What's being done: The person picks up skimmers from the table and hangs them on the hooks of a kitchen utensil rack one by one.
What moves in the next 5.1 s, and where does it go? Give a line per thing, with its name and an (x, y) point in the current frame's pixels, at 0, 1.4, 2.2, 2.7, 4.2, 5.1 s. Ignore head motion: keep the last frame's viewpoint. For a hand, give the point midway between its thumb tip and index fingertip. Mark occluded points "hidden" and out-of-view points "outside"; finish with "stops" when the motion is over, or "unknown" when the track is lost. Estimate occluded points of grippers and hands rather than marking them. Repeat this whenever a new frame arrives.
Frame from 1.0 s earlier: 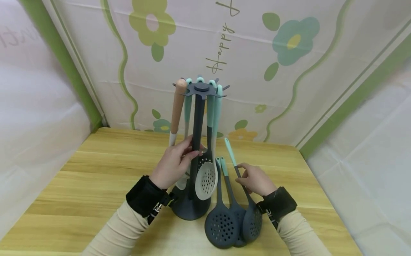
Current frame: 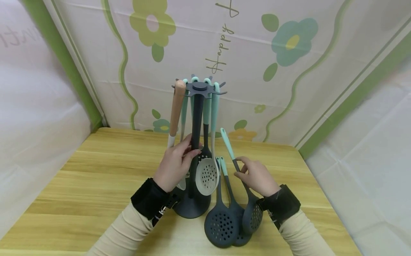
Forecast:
dark skimmer with mint handle: (243, 183) (238, 169) (238, 160) (237, 157) (229, 152) (221, 153)
right hand: (235, 168) (234, 159) (235, 155) (235, 152) (226, 147) (218, 150)

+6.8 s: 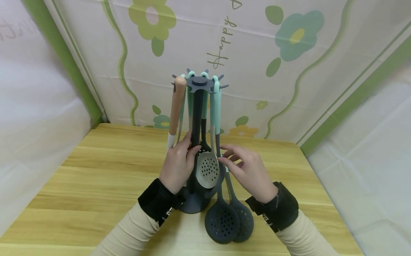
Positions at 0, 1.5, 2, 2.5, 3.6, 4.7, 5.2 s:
right hand: (219, 156) (230, 159) (231, 165) (231, 176) (229, 191) (231, 193) (233, 186)

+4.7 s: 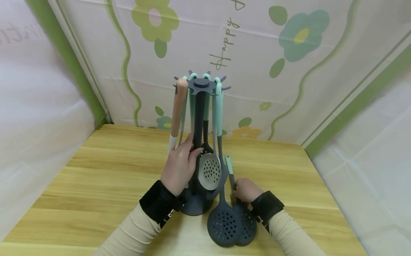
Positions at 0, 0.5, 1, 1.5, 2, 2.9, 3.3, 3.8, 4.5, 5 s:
dark skimmer with mint handle: (236, 198) (237, 192) (242, 184) (244, 177) (245, 173) (246, 168) (246, 168) (246, 169) (247, 166) (248, 162)
right hand: (234, 196) (236, 188) (241, 181) (244, 174) (244, 172) (245, 171) (246, 172) (246, 172) (247, 170) (246, 167)

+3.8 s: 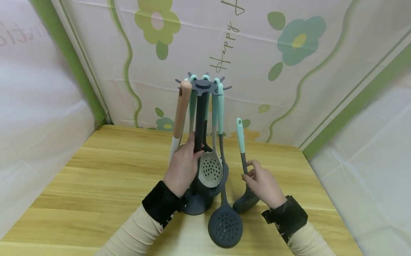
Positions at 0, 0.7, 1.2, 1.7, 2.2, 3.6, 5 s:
dark skimmer with mint handle: (245, 169) (246, 166) (247, 161) (246, 156) (244, 153) (234, 148) (227, 151)
right hand: (245, 172) (246, 170) (245, 166) (244, 163) (242, 160) (232, 156) (226, 160)

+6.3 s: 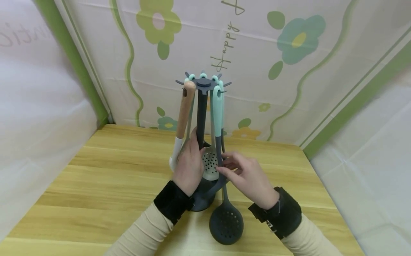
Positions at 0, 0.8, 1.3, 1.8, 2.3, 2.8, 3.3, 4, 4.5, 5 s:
right hand: (218, 165) (231, 166) (233, 169) (233, 173) (229, 178) (225, 186) (222, 191) (219, 190) (222, 192) (224, 188)

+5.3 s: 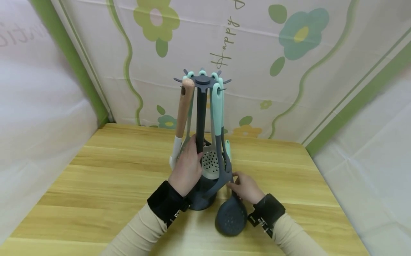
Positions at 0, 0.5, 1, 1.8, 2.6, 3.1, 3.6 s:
dark skimmer with mint handle: (232, 187) (237, 174) (241, 164) (245, 155) (248, 151) (248, 149) (245, 147)
right hand: (229, 182) (236, 172) (240, 165) (243, 160) (245, 157) (244, 156) (241, 157)

